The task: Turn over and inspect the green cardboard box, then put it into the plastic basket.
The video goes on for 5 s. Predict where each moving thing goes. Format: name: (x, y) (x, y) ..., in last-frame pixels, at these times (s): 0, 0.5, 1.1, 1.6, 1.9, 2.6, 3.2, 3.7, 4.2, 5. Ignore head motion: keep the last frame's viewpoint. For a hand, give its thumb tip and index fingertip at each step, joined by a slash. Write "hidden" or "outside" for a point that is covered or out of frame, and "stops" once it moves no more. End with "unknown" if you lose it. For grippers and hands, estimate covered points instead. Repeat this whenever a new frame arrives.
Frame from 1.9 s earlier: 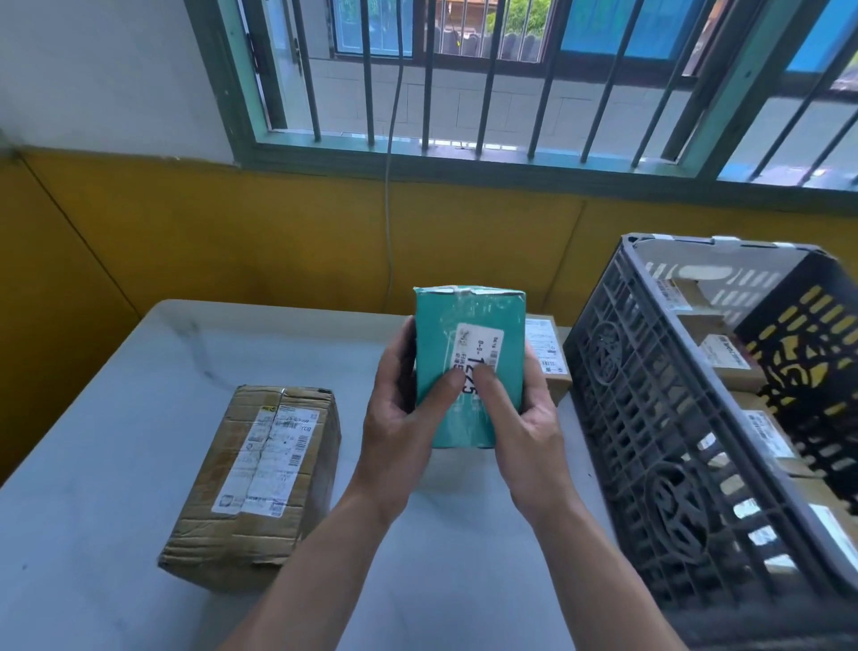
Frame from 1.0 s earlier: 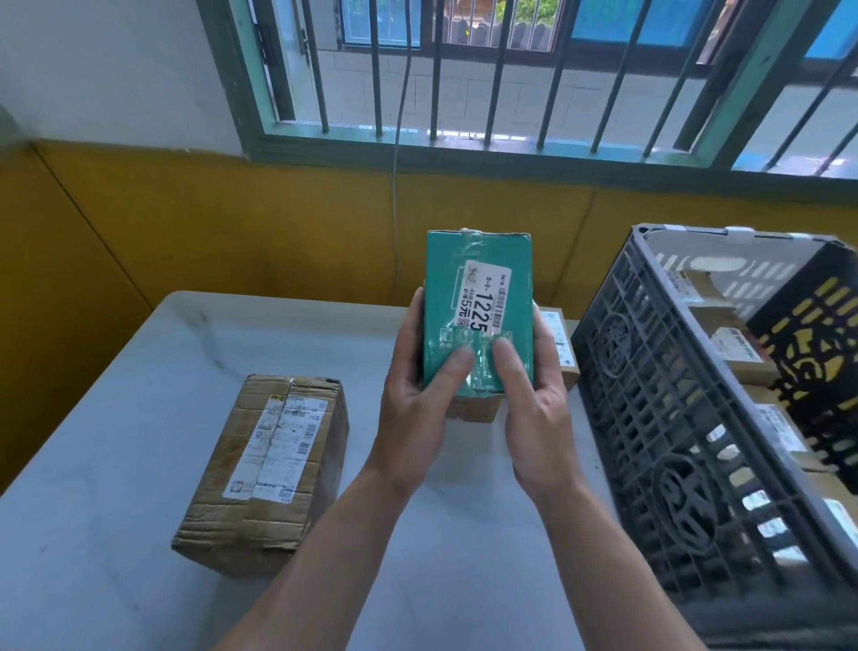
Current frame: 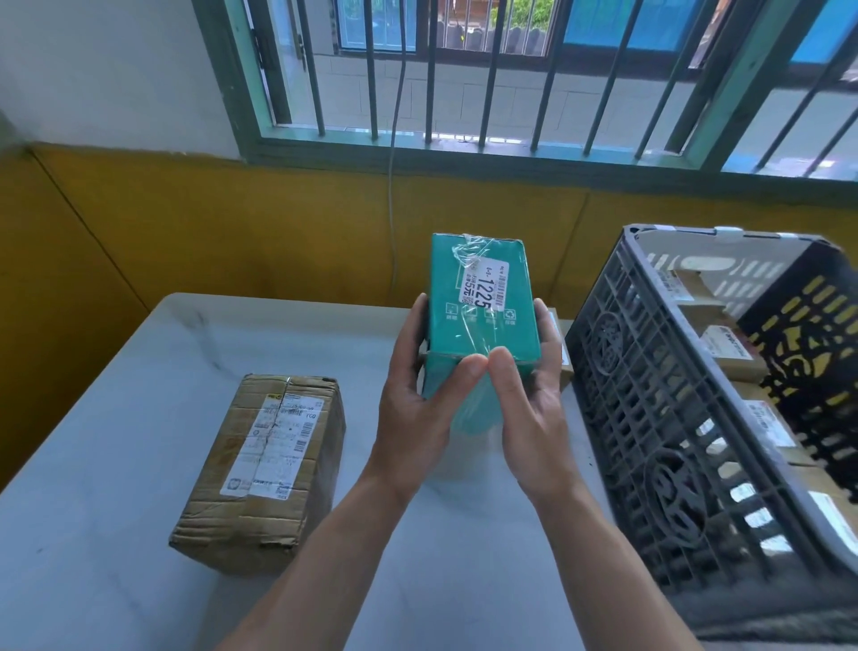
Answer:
green cardboard box: (480, 326) (480, 339) (476, 361) (472, 370) (474, 371) (478, 358) (460, 343) (441, 331) (439, 330) (431, 349)
left hand: (483, 357)/(436, 294) (478, 366)/(438, 307) (475, 363)/(440, 312) (466, 367)/(434, 319) (455, 360)/(432, 314) (456, 374)/(437, 325) (444, 389)/(421, 318) (437, 389)/(407, 325) (449, 390)/(405, 319) (425, 379)/(389, 315)
right hand: (494, 352)/(533, 299) (489, 348)/(510, 304) (491, 338)/(505, 306) (487, 344)/(506, 320) (493, 353)/(505, 306) (496, 359)/(509, 307) (480, 375)/(492, 322) (459, 373)/(472, 329) (458, 360)/(476, 325) (443, 373)/(462, 332)

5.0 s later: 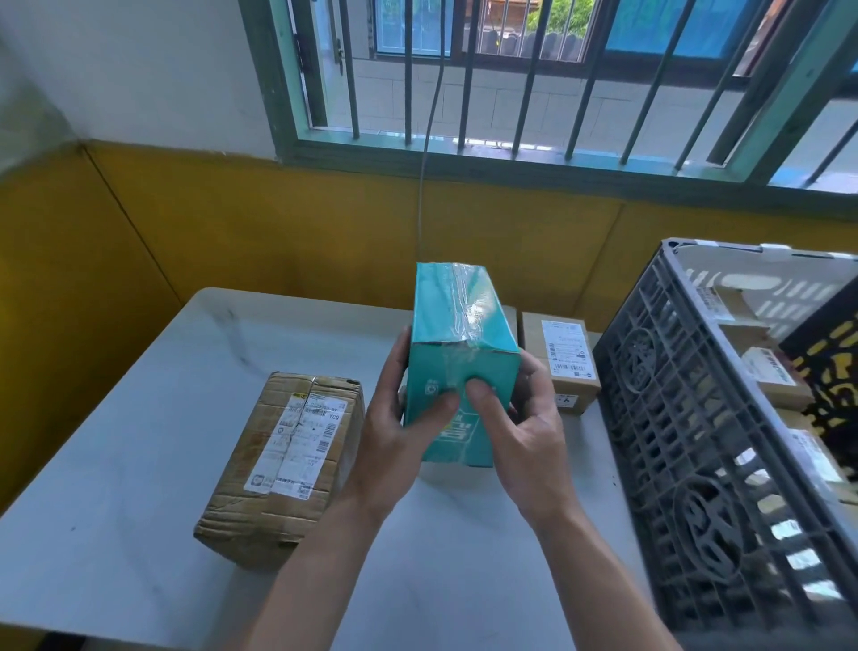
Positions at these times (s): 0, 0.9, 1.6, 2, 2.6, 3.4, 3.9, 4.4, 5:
green cardboard box: (461, 360) (471, 344) (453, 369) (454, 404) (481, 415) (496, 381) (489, 374) (491, 367) (481, 358)
left hand: (454, 390)/(420, 323) (458, 390)/(425, 331) (406, 357)/(405, 331) (392, 348)/(385, 330) (423, 351)/(422, 330) (453, 396)/(441, 334) (454, 385)/(417, 322) (490, 395)/(427, 318) (466, 383)/(416, 324)
right hand: (473, 385)/(492, 343) (480, 381)/(510, 330) (488, 380)/(509, 343) (497, 375)/(526, 348) (516, 398)/(522, 346) (527, 383)/(538, 345) (544, 378)/(543, 333) (511, 377)/(548, 325) (493, 395)/(534, 330)

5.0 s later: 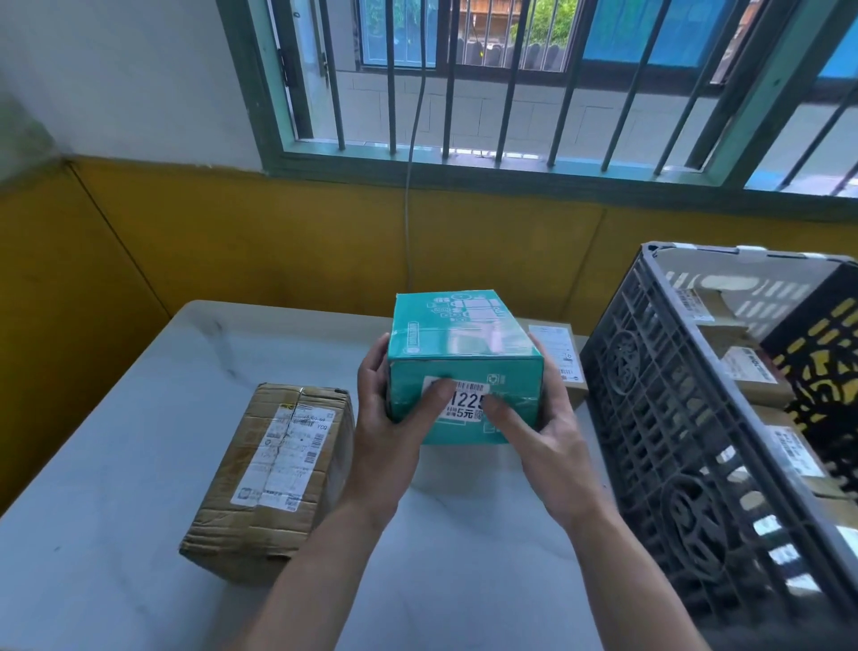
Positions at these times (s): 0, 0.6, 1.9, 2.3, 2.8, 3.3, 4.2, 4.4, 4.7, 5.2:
green cardboard box: (463, 364) (472, 362) (475, 383) (478, 387) (476, 380) (473, 365) (459, 358) (457, 365) (468, 372) (452, 367)
left hand: (448, 389)/(399, 332) (445, 390)/(402, 327) (458, 389)/(406, 340) (436, 391)/(410, 345) (427, 394)/(415, 340) (433, 397)/(414, 352) (436, 372)/(403, 342) (443, 381)/(394, 344) (425, 375)/(413, 343) (440, 378)/(385, 348)
right hand: (475, 400)/(515, 335) (496, 388)/(523, 341) (503, 383)/(538, 354) (510, 372)/(538, 344) (511, 378)/(534, 358) (514, 382)/(533, 333) (481, 407)/(517, 336) (480, 404)/(516, 334) (497, 396)/(520, 349) (485, 404)/(504, 364)

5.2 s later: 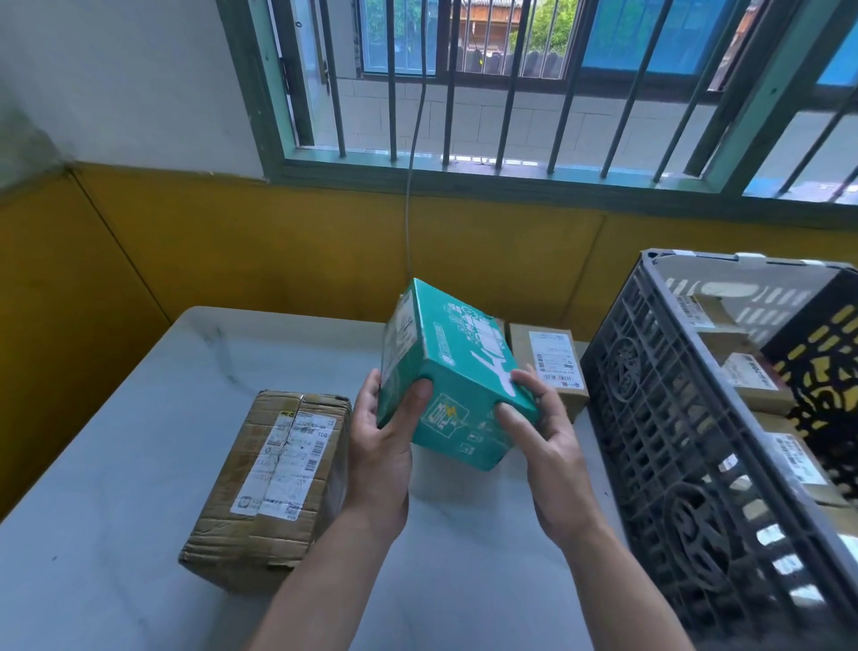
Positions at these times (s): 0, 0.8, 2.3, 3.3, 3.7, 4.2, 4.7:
green cardboard box: (453, 375) (457, 365) (497, 384) outside outside outside (848, 437)
left hand: (441, 387)/(386, 356) (446, 388)/(407, 340) (404, 362)/(406, 337) (708, 337)/(648, 272) outside (814, 378)/(783, 360) (802, 399)/(740, 380)
right hand: (486, 412)/(505, 372) (478, 396)/(490, 356) (580, 349)/(579, 328) outside outside outside outside

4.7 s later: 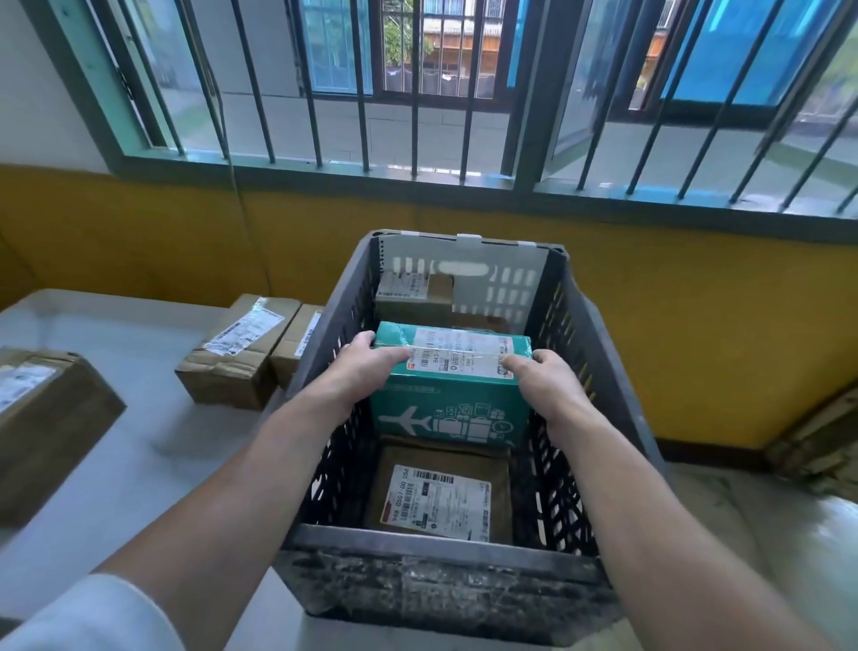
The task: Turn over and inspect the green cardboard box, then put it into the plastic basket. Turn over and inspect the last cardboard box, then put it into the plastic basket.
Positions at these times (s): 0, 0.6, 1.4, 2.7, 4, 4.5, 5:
green cardboard box: (450, 383) (452, 382) (409, 384) hidden hidden hidden hidden
worn brown cardboard box: (44, 432) (44, 432) (44, 432) (65, 442) (109, 365) (97, 352) (93, 332)
left hand: (408, 347)/(387, 336) (409, 343)/(383, 331) (306, 293)/(315, 277) outside outside outside outside
right hand: (504, 353)/(513, 359) (510, 352)/(534, 347) (390, 285)/(395, 265) (10, 395)/(58, 393) outside/(70, 305) outside/(61, 292) outside/(47, 302)

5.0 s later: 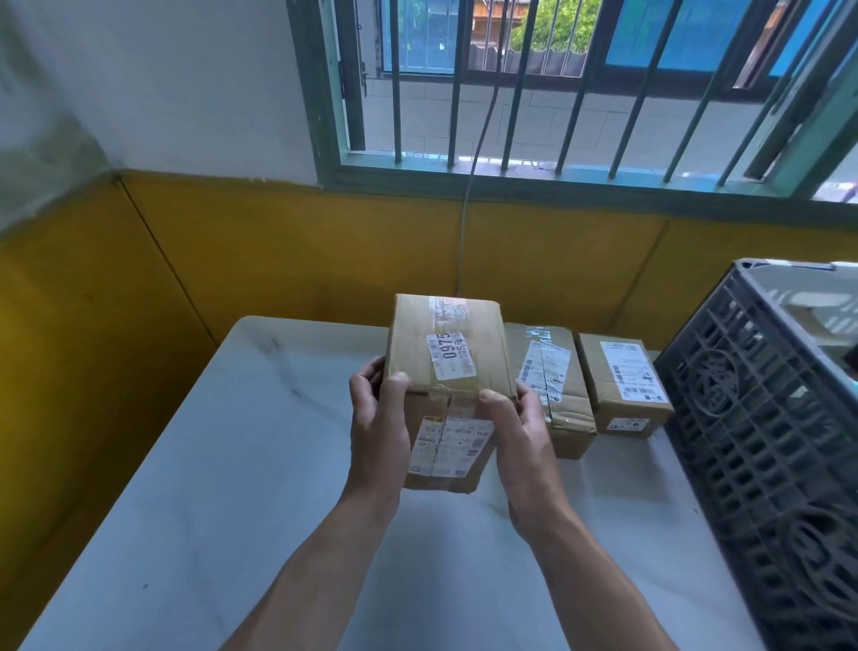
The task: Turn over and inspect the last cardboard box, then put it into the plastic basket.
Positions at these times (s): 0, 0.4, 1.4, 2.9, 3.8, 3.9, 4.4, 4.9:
worn brown cardboard box: (448, 391) (449, 388) (446, 393) (437, 392) (440, 385) (441, 386) (440, 405) (441, 418)
left hand: (403, 369)/(401, 356) (424, 376)/(400, 361) (433, 370)/(394, 342) (415, 378)/(396, 355) (412, 384)/(384, 366) (413, 384)/(382, 369) (420, 383)/(382, 371) (418, 385)/(387, 365)
right hand: (485, 394)/(488, 374) (481, 394)/(483, 367) (461, 386)/(472, 372) (456, 388)/(476, 376) (459, 397)/(479, 380) stops

